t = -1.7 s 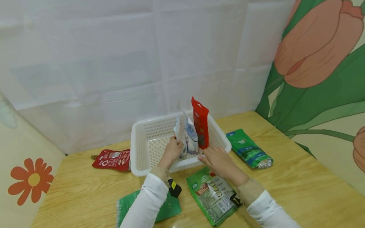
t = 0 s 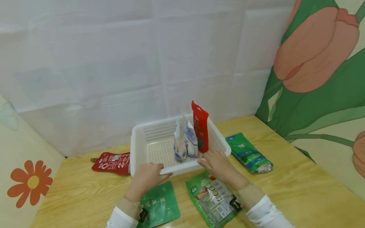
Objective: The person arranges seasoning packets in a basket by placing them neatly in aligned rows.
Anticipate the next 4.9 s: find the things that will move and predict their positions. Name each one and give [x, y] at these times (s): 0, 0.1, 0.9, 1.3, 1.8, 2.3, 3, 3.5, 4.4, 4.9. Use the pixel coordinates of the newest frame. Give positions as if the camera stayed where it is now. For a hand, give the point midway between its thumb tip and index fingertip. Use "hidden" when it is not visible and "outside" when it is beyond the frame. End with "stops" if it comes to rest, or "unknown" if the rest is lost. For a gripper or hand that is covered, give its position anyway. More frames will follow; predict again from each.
dark green salt pouch with blue band: [249, 153] [249, 153] [249, 153] [244, 153] [244, 151] [245, 152] [252, 145] [253, 139] [223, 148] [196, 164]
left hand: [173, 176] [172, 174] [171, 175] [171, 174] [172, 173] [172, 174] [172, 174] [172, 175] [183, 158] [194, 158]
right hand: [208, 163] [208, 161] [268, 153] [268, 159] [267, 158] [267, 159] [279, 155] [280, 152] [252, 162] [227, 176]

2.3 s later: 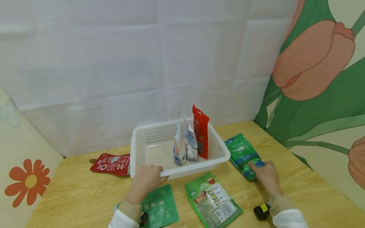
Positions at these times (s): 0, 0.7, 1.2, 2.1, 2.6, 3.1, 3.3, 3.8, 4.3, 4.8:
dark green salt pouch with blue band: [244, 156] [251, 149] [253, 144] [224, 151] [197, 167] [191, 168] [191, 170] [191, 175] [193, 173] [201, 166]
left hand: [171, 176] [171, 176] [172, 177] [184, 160] [194, 161] [191, 162] [190, 162] [188, 163] [185, 158] [201, 175]
right hand: [266, 164] [277, 160] [279, 157] [252, 166] [227, 179] [218, 183] [214, 186] [207, 194] [210, 190] [217, 184]

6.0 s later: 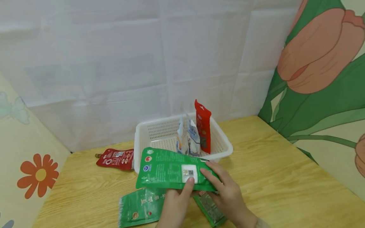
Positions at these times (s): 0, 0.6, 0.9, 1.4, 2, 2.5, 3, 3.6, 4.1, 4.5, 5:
dark green salt pouch with blue band: [176, 170] [169, 166] [160, 162] [142, 146] [151, 139] [158, 139] [165, 139] [167, 139] stops
left hand: [198, 171] [186, 167] [176, 164] [160, 147] [165, 141] [169, 141] [174, 139] [176, 145] stops
right hand: [210, 179] [205, 171] [206, 163] [205, 160] stops

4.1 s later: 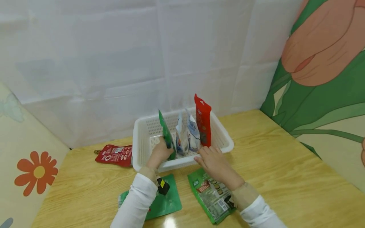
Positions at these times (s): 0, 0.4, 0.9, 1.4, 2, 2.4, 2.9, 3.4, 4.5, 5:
light green pouch with white lettering: [159, 200] [159, 200] [159, 200] [159, 200] [159, 200] [159, 200] [159, 200] [159, 200] [152, 201] [161, 202]
left hand: [175, 142] [176, 143] [176, 143] [177, 143] [176, 146] [164, 146] [137, 179] [147, 190] [148, 195] [158, 193]

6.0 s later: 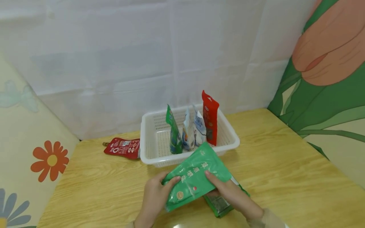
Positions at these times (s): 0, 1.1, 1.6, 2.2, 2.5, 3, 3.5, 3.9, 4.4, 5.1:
light green pouch with white lettering: [195, 177] [207, 172] [201, 174] [177, 170] [152, 152] [140, 132] [145, 127] [150, 126] [156, 130] [162, 133]
left hand: [185, 178] [202, 188] [197, 189] [189, 183] [174, 164] [160, 136] [158, 129] [159, 128] [164, 131] [165, 129]

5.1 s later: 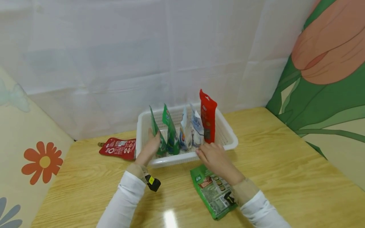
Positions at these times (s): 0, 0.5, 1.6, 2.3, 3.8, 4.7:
left hand: [161, 129] [165, 131] [168, 130] [171, 142] [172, 163] [145, 140]

